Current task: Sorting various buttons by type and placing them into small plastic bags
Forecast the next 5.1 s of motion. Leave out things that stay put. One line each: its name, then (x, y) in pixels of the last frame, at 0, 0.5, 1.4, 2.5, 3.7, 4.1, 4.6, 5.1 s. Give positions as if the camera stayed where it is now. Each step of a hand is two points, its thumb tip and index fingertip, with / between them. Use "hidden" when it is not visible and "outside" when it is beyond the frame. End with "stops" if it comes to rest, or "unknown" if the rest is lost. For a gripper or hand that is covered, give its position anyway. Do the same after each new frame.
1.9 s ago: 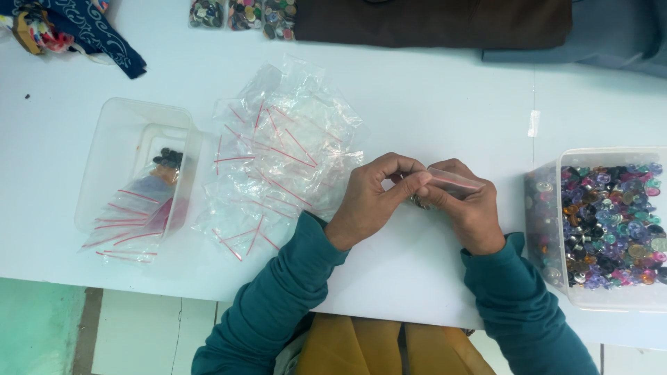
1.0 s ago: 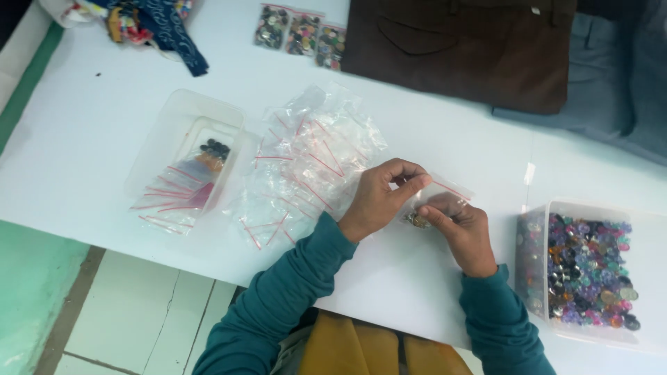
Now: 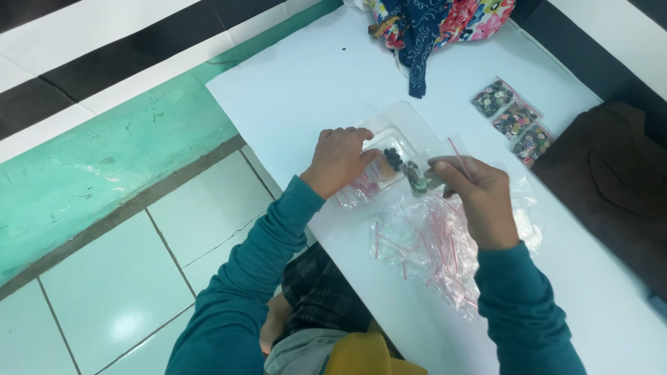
small zip bag of metallic buttons: (430, 170) (380, 170) (354, 148) stops
left hand: (374, 151)/(370, 138) (367, 154)/(376, 147) outside outside outside outside outside outside
right hand: (434, 165)/(433, 160) (388, 171)/(388, 164) outside outside outside outside outside outside

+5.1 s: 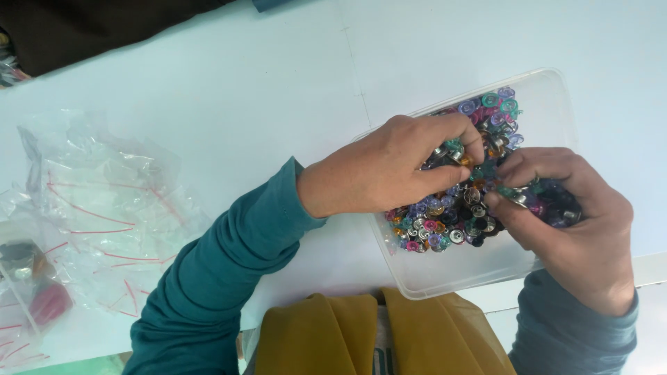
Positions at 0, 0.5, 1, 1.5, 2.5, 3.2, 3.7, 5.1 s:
left hand: (464, 175)/(475, 161) (447, 155)/(495, 157) (446, 161)/(491, 176) (418, 165)/(425, 127) (475, 190)/(493, 168) (446, 207)/(502, 177) (453, 194)/(498, 181) (443, 164)/(469, 155)
right hand: (493, 200)/(510, 186) (508, 200)/(516, 183) (522, 201)/(515, 203) (474, 164)/(479, 119) (524, 176)/(491, 160) (526, 202)/(496, 157) (528, 224)/(501, 174) (471, 190)/(463, 178)

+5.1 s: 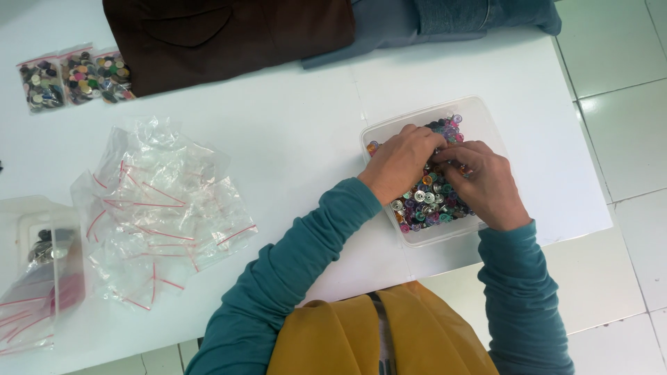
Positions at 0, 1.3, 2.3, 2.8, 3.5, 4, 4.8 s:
translucent purple button: hidden hidden hidden hidden hidden (286, 210) (292, 195)
left hand: (425, 154)/(441, 145) (276, 183)/(267, 162) (399, 197)/(411, 191) (441, 178)/(439, 182) (423, 208)/(410, 189) (283, 203)/(273, 198) (282, 201)/(270, 192)
right hand: (445, 166)/(439, 158) (287, 184)/(276, 161) (445, 199)/(438, 188) (462, 187)/(458, 174) (438, 192)/(442, 185) (293, 209)/(291, 203) (295, 197)/(295, 188)

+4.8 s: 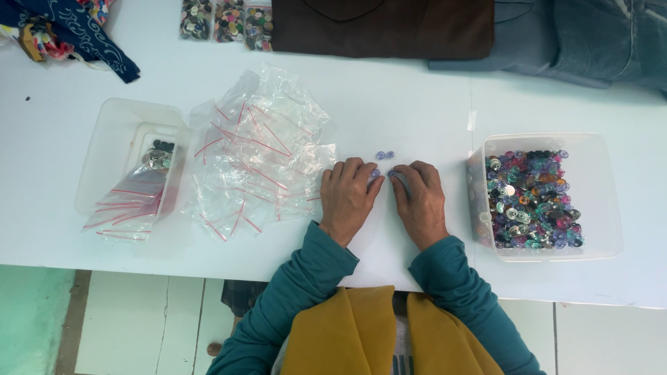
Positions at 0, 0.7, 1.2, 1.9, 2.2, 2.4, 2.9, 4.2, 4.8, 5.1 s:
translucent purple button: hidden hidden hidden hidden (483, 196) (408, 194) (372, 191) stops
translucent purple button: hidden hidden hidden hidden (508, 207) (441, 231) (385, 190) stops
left hand: (383, 177)/(374, 166) (387, 189)/(381, 164) (496, 191)/(507, 190) (506, 190)/(506, 190) (484, 202)/(479, 189) (411, 199)/(403, 192) (377, 194)/(369, 186) (498, 213)/(497, 215) (500, 211)/(497, 213) (514, 208)/(503, 206)
right hand: (395, 177)/(397, 169) (410, 205)/(410, 192) (511, 250)/(508, 237) (518, 208)/(519, 202) (511, 212)/(515, 206) (445, 238)/(447, 226) (391, 192)/(392, 186) (505, 229)/(509, 220) (507, 225)/(514, 215) (506, 218)/(521, 214)

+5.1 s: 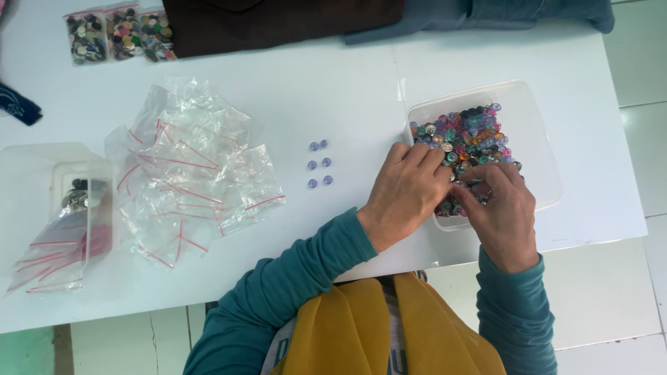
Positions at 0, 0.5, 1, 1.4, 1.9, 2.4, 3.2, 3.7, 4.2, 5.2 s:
translucent purple button: hidden (340, 206) (316, 205) stops
translucent purple button: hidden (376, 221) (335, 203) stops
translucent purple button: hidden hidden hidden hidden hidden hidden hidden (332, 218) (313, 225) hidden
translucent purple button: hidden hidden hidden hidden hidden hidden hidden (361, 221) (329, 219) hidden
left hand: (450, 177)/(439, 177) (345, 209)/(332, 205) (318, 207)/(309, 199) (318, 208)/(307, 197) (371, 197)/(366, 193) (432, 178)/(437, 195) (442, 169)/(445, 183) (335, 221)/(329, 212) (316, 228)/(310, 219) (274, 250)/(270, 247)
right hand: (452, 185)/(466, 178) (368, 230)/(379, 215) (331, 204)/(337, 196) (331, 206)/(336, 195) (387, 233)/(385, 225) (515, 199)/(516, 188) (501, 181)/(510, 179) (364, 226)/(367, 215) (333, 218)/(337, 211) (267, 216)/(265, 198)

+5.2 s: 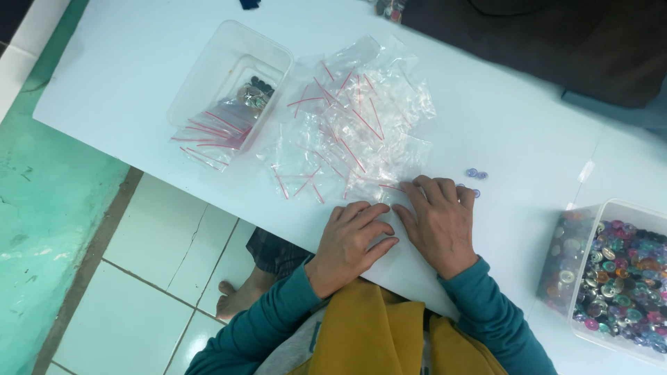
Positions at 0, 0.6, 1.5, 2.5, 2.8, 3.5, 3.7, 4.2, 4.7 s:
clear zip bag with red seal: (404, 167) (414, 174) (470, 162) (475, 183) (471, 166) (467, 163) stops
translucent purple button: (471, 173) (471, 173) (471, 173) (471, 173) (471, 173) (480, 172) (482, 172) (490, 171) (452, 157)
translucent purple button: (482, 175) (482, 175) (482, 175) (482, 175) (482, 175) (485, 167) (486, 168) (496, 175) (494, 178)
left hand: (395, 239)/(391, 232) (382, 209)/(378, 201) (467, 163)/(464, 161) (472, 208)/(492, 166) (477, 189)/(487, 150) stops
right hand: (399, 204)/(406, 187) (448, 188)/(441, 186) (508, 181)/(501, 171) (471, 192)/(469, 190) (511, 182)/(508, 171) (479, 177)/(483, 167) (482, 176)/(486, 166) (492, 176)/(498, 164) (489, 178)/(496, 162)

